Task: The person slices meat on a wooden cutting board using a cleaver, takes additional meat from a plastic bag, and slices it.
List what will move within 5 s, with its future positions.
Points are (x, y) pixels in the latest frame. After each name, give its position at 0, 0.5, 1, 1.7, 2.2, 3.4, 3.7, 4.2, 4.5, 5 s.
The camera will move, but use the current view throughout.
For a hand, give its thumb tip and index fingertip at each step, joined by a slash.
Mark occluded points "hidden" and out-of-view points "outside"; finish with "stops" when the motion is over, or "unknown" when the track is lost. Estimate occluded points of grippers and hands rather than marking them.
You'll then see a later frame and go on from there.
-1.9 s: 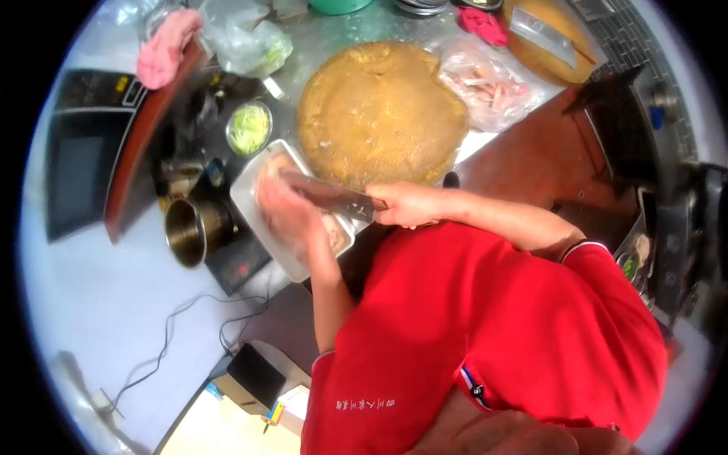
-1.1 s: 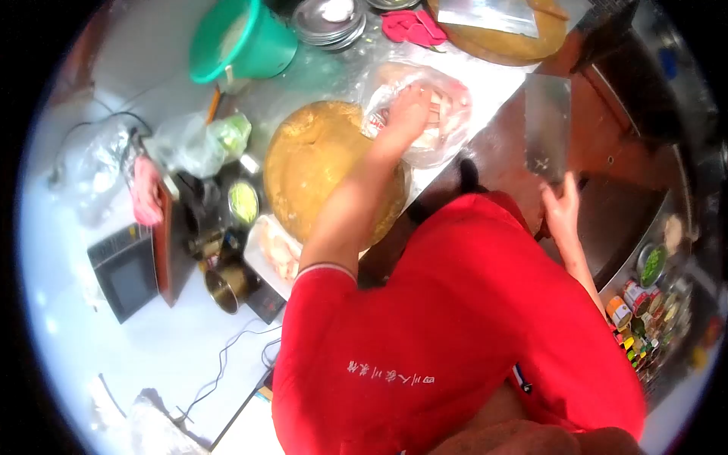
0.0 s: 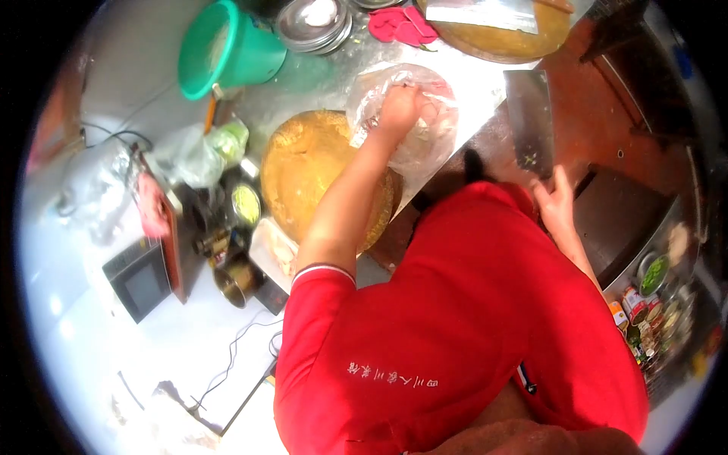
steel cleaver: (529, 123) (533, 129) (521, 130) (467, 135) (354, 204) (304, 226) (297, 221) (298, 238) (302, 210) (309, 194)
clear plastic meat bag with red print: (405, 116) (401, 117) (406, 119) (354, 158) (341, 166) (355, 152) stops
pale squid body: (419, 127) (416, 124) (407, 112) (331, 160) (326, 185) (330, 180) (316, 187) (323, 193) (311, 191) (320, 182)
pink squid tentacles: hidden hidden (364, 91) (262, 196) (291, 224) (315, 244) (311, 250) (327, 251) (295, 252) (312, 225)
left hand: (419, 102)/(421, 94) (404, 96)/(403, 96) (357, 67)/(369, 59) (227, 205)/(225, 197) (272, 235)/(271, 226) (306, 228)/(308, 218) (305, 237)/(311, 230) (314, 235)/(316, 228) (286, 239)/(280, 233) (308, 236)/(305, 227)
right hand: (535, 181)/(540, 172) (537, 183)/(543, 177) (529, 188)/(534, 183) (485, 195)/(496, 186) (410, 238)/(417, 227) (342, 246)/(343, 234) (337, 244)/(340, 232) (331, 250)/(329, 239) (338, 223)/(338, 212) (352, 215)/(350, 205)

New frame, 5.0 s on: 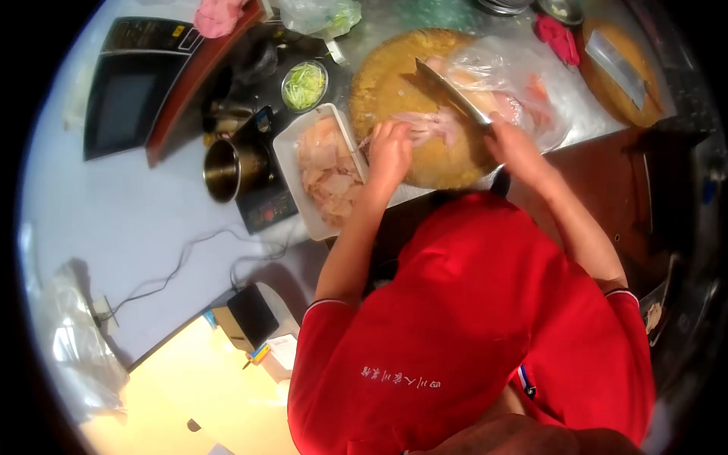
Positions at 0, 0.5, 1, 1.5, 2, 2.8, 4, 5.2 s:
steel cleaver: (454, 93) (454, 93) (439, 115) (426, 134) (399, 102) (402, 127) (406, 146) (461, 134)
pale squid body: (473, 90) (474, 91) (447, 98) stops
pink squid tentacles: (423, 127) (415, 133) (406, 136) (382, 145) (389, 136) (388, 128) (384, 128) (402, 125)
left hand: (408, 137)/(413, 125) (429, 153)/(428, 151) (422, 152)/(420, 148) (430, 149)/(429, 129) (424, 155)/(423, 144) (425, 155)/(423, 147) (418, 165)/(415, 157) (414, 154)/(417, 146)
right hand: (488, 139)/(495, 128) (490, 138)/(497, 127) (484, 159)/(488, 144) (484, 169)/(479, 160) (445, 128)/(445, 115) (450, 152)/(450, 139) (455, 169)/(453, 156) (503, 176)/(509, 163)

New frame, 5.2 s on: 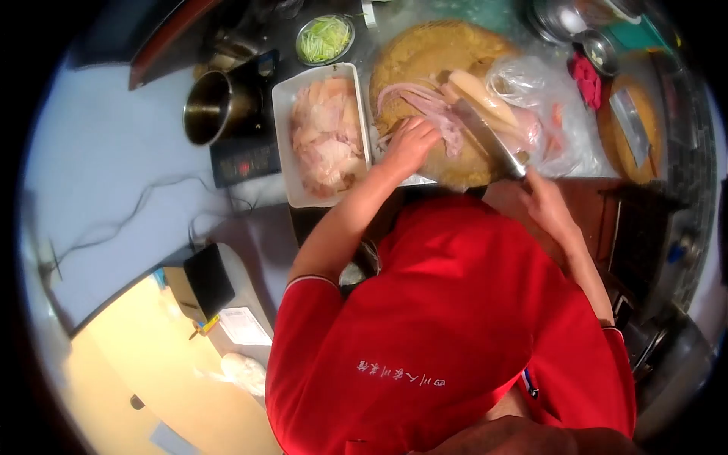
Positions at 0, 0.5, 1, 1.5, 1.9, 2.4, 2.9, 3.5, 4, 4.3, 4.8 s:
steel cleaver: (488, 138) (497, 124) (451, 128) (430, 106) (459, 130) (416, 138) (444, 164) (500, 147) (433, 127) (353, 125) (452, 114)
pink squid tentacles: (430, 109) (449, 112) (444, 123) (439, 117) (421, 117) (441, 119) (442, 119) (464, 126) (426, 112) (341, 111) (320, 110)
left hand: (431, 142)/(437, 135) (445, 119)/(450, 94) (431, 142)/(432, 128) (428, 140)/(427, 131) (414, 106)/(414, 99) (387, 142)/(390, 136) (389, 121)/(389, 119) (468, 121)/(460, 92) (428, 109)/(420, 91) (338, 94)/(330, 82) (321, 126)/(317, 113)
right hand: (517, 190)/(527, 180) (506, 187)/(519, 181) (467, 187)/(481, 180) (447, 159)/(457, 148) (471, 191)/(485, 180) (442, 199)/(454, 189) (474, 215)/(480, 203) (492, 193)/(494, 183) (427, 174)/(429, 161) (364, 163)/(371, 155) (467, 181)/(478, 180)

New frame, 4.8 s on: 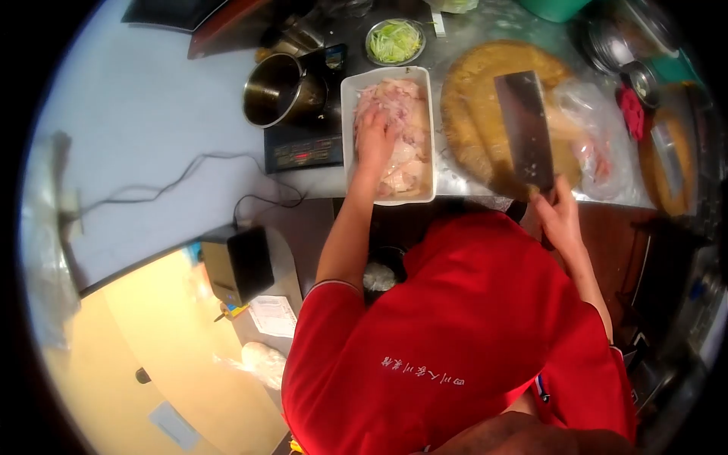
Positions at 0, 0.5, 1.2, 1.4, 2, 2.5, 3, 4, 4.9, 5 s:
steel cleaver: (524, 129) (627, 155) (613, 178) (638, 169) (618, 158) (582, 161) (574, 173) (566, 161) (595, 166) (593, 165)
clear plastic meat bag with red print: (591, 139) (591, 139) (613, 139) (607, 142) stops
pale squid body: (562, 123) (562, 123) (571, 126) (547, 122) (520, 115) (533, 121) (535, 122) (529, 121) (507, 89) (507, 89)
pink squid fin piece: hidden hidden (581, 143) (560, 131) (545, 146) (548, 164) (547, 164) (538, 166) (546, 159) (551, 152)
left hand: (390, 124)/(387, 111) (464, 130)/(466, 120) (545, 128)/(550, 121) (516, 123)/(521, 117) (519, 147)/(528, 140) (538, 161)/(544, 149) (540, 165)/(550, 150) (518, 153)/(548, 152) (528, 155)/(539, 151) (542, 178)/(550, 170)
right hand: (532, 193)/(542, 193) (615, 216)/(622, 217) (615, 233)/(618, 231) (630, 204)/(633, 207) (619, 213)/(621, 205) (594, 203)/(589, 193) (583, 213)/(578, 207) (553, 198)/(551, 193) (581, 214)/(588, 216) (579, 214)/(586, 214)

